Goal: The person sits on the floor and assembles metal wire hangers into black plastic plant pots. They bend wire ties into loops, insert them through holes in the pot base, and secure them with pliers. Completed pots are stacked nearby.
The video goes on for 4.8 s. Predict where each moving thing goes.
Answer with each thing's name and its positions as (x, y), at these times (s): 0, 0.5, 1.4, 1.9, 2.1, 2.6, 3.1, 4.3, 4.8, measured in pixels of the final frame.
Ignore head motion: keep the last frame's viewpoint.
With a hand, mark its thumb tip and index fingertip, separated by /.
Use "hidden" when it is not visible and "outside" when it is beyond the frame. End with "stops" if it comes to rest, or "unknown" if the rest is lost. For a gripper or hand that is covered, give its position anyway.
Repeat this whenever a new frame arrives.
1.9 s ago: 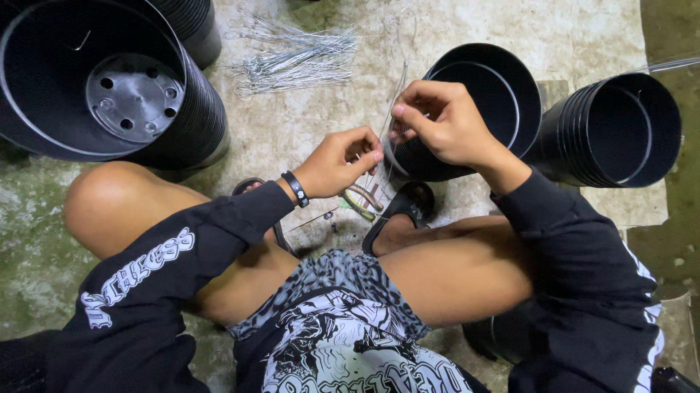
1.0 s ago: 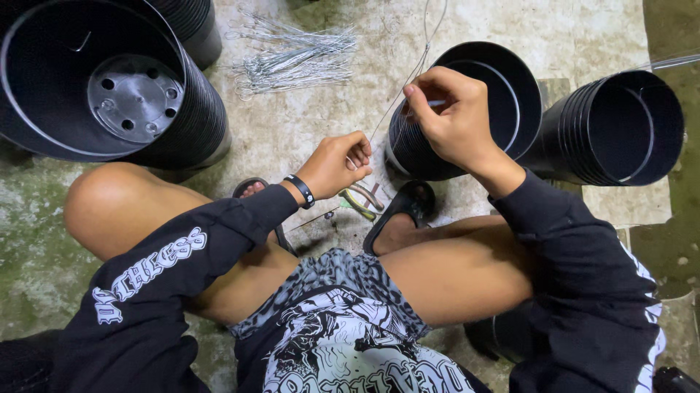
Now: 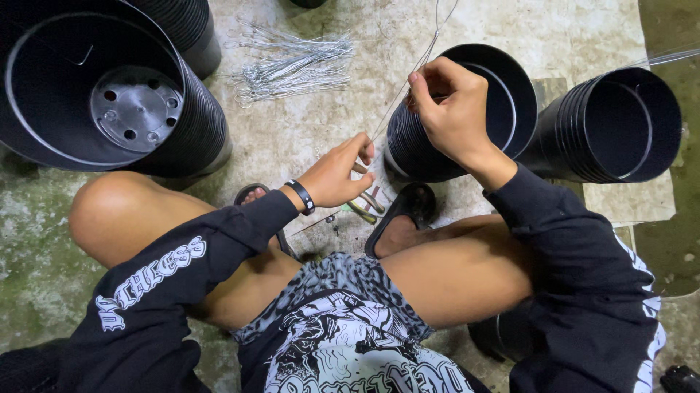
three-strand metal wire hanger: (416, 74) (380, 117) (401, 110) (398, 116) (384, 106) (361, 90) (329, 92) (298, 66) (291, 61)
left hand: (372, 174)/(369, 153) (376, 128)/(372, 130) (372, 136)/(371, 141) (367, 133)/(368, 132) (377, 114)/(380, 102) (329, 33)/(330, 36) (307, 38)/(307, 39) outside outside/(272, 13)
right hand: (411, 74)/(415, 85) (381, 115)/(381, 122) (390, 122)/(388, 131) (394, 116)/(389, 122) (386, 117)/(377, 119) (549, 353)/(529, 361) outside (425, 159)/(415, 161) (409, 162)/(421, 167)

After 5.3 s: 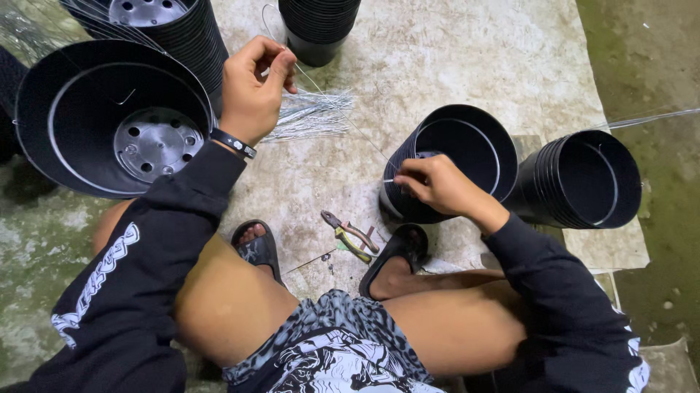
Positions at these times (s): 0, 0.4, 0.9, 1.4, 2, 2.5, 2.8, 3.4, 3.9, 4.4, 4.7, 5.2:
three-strand metal wire hanger: (306, 98) (355, 118) (362, 127) (491, 72) (507, 81) (517, 68) (436, 37) (436, 39) (478, 40) (630, 94) (633, 87) (540, 36)
black plastic plant pot: (457, 159) (457, 159) (457, 159) (457, 159) (457, 159) (457, 159) (457, 159) (457, 159) (457, 159) (457, 159) (454, 162) (469, 143)
left hand: (292, 55)/(289, 63) (336, 105)/(343, 93) (355, 137)/(355, 127) (345, 147)/(336, 159) (347, 158)/(326, 153) (345, 147)/(329, 147) (334, 129)/(321, 134) (332, 111)/(319, 118) (379, 61)/(368, 73) (394, 60)/(415, 73) (412, 192)/(423, 182) (434, 184)/(442, 180)
right hand: (399, 183)/(404, 182) (387, 173)/(385, 150) (376, 121)/(375, 124) (517, 43)/(515, 55) (528, 53)/(525, 75) (554, 49)/(540, 57) (505, 101)/(465, 89) (481, 154)/(471, 152) (529, 147)/(520, 151) (599, 143)/(593, 146) (601, 122)/(596, 127) (600, 110)/(595, 114)

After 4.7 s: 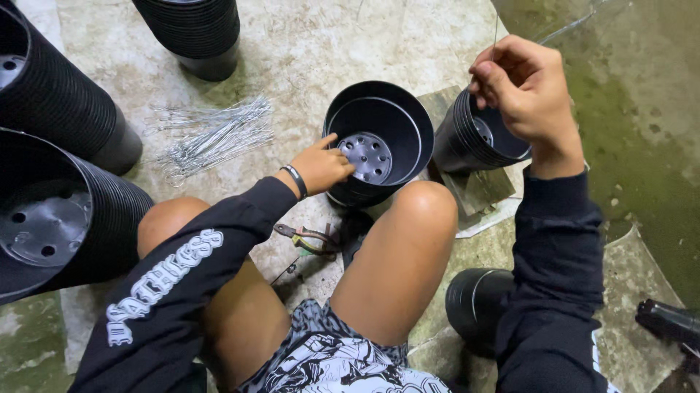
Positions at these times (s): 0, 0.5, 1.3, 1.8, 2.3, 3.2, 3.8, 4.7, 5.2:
three-strand metal wire hanger: (495, 22) outside outside outside outside (241, 11) (216, 37) (210, 31) outside
black plastic plant pot: (377, 138) (378, 118) (269, 170) (267, 178) (259, 181) (262, 177) (260, 179) (247, 192) (228, 200)
left hand: (346, 181)/(353, 168) (356, 169)/(362, 163) (314, 259)/(331, 221) (310, 269)/(323, 231) (168, 120)/(188, 110) (197, 131)/(200, 128) (192, 135)/(197, 135) (159, 148)/(165, 149) (159, 203)/(156, 197)
right hand: (480, 65)/(478, 71) (475, 53)/(472, 58) (398, 74)/(396, 78) (386, 84)/(384, 89) (392, 112)/(391, 116) (364, 152)/(360, 148) (353, 155)/(349, 151) (339, 139)/(335, 136) (312, 119)/(305, 115)

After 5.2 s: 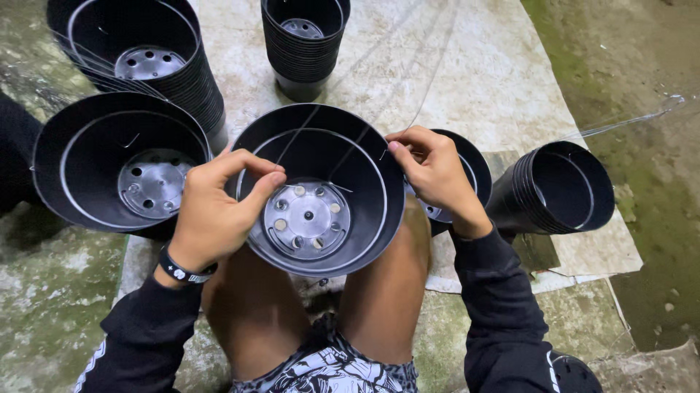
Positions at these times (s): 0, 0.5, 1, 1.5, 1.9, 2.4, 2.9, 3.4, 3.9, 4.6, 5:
three-strand metal wire hanger: (388, 49) (396, 59) (405, 80) (389, 74) (373, 63) (378, 59) (395, 62) (366, 57) (293, 37) (298, 64) (296, 68)
black plastic plant pot: (315, 191) (315, 187) (315, 186) (319, 180) (320, 179) (321, 177) (321, 175) (317, 167) (301, 166) (317, 193) (317, 194)
left hand: (276, 177)/(274, 172) (295, 174)/(292, 176) (305, 183)/(302, 188) (307, 161)/(304, 168) (306, 153)/(303, 159) (307, 151)/(304, 159) (305, 151)/(302, 158) (277, 129)/(274, 126) (236, 118)/(233, 119) (282, 144)/(277, 142) (279, 144)/(273, 142)
right hand: (393, 146)/(387, 142) (375, 135)/(371, 133) (371, 127)/(370, 129) (354, 149)/(367, 136) (349, 140)/(363, 136) (350, 133)/(365, 134) (356, 131)/(368, 138) (295, 215)/(311, 185) (274, 193)/(284, 175) (346, 182)/(349, 171) (345, 183)/(348, 172)

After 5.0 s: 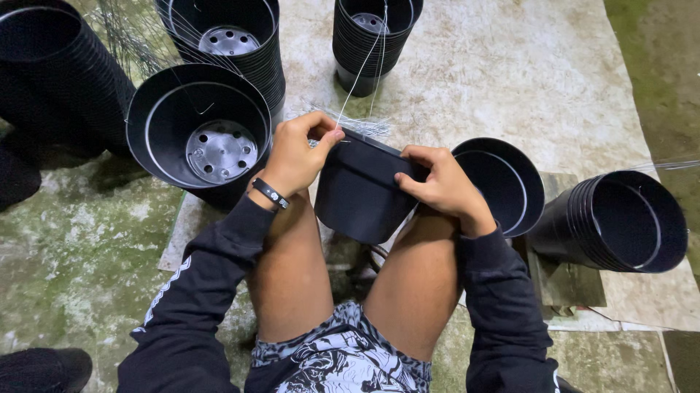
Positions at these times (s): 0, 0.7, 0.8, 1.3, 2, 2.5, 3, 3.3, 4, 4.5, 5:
left hand: (340, 132)/(335, 129) (338, 135)/(333, 133) (337, 136)/(333, 134) (337, 134)/(331, 132) (334, 135)/(331, 132) (334, 137)/(330, 134) (332, 138)/(328, 135) (335, 141)/(329, 140) (334, 148)/(326, 142) (337, 145)/(331, 139) (340, 147)/(334, 141)
right hand: (397, 179)/(401, 169) (396, 178)/(400, 169) (394, 179)/(399, 170) (393, 178)/(397, 171) (393, 179)/(396, 170) (392, 180)/(395, 171) (391, 182)/(392, 170) (387, 184)/(389, 168) (383, 184)/(385, 167) (378, 182)/(380, 164) (377, 184)/(379, 168)

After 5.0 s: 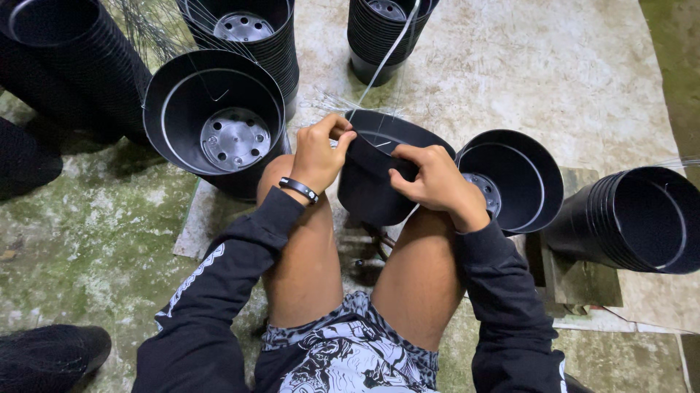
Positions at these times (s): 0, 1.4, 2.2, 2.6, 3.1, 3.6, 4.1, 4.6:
three-strand metal wire hanger: (392, 55) (363, 67) (351, 74) (353, 69) (343, 68) (351, 62) (373, 64) (371, 66)
black plastic plant pot: (389, 168) (382, 177) (382, 176) (382, 175) (380, 172) stops
left hand: (354, 135)/(348, 129) (369, 189)/(371, 156) (364, 188)/(357, 182) (365, 187)/(362, 181) (387, 189)/(378, 182) (385, 192)/(383, 181) (386, 190)/(383, 188) (385, 189)/(381, 182)
right hand: (390, 174)/(392, 157) (411, 201)/(411, 187) (377, 201)/(380, 189) (377, 199)/(380, 188) (397, 180)/(397, 162) (389, 172)/(392, 170) (402, 169)/(402, 169) (396, 161)/(397, 163)

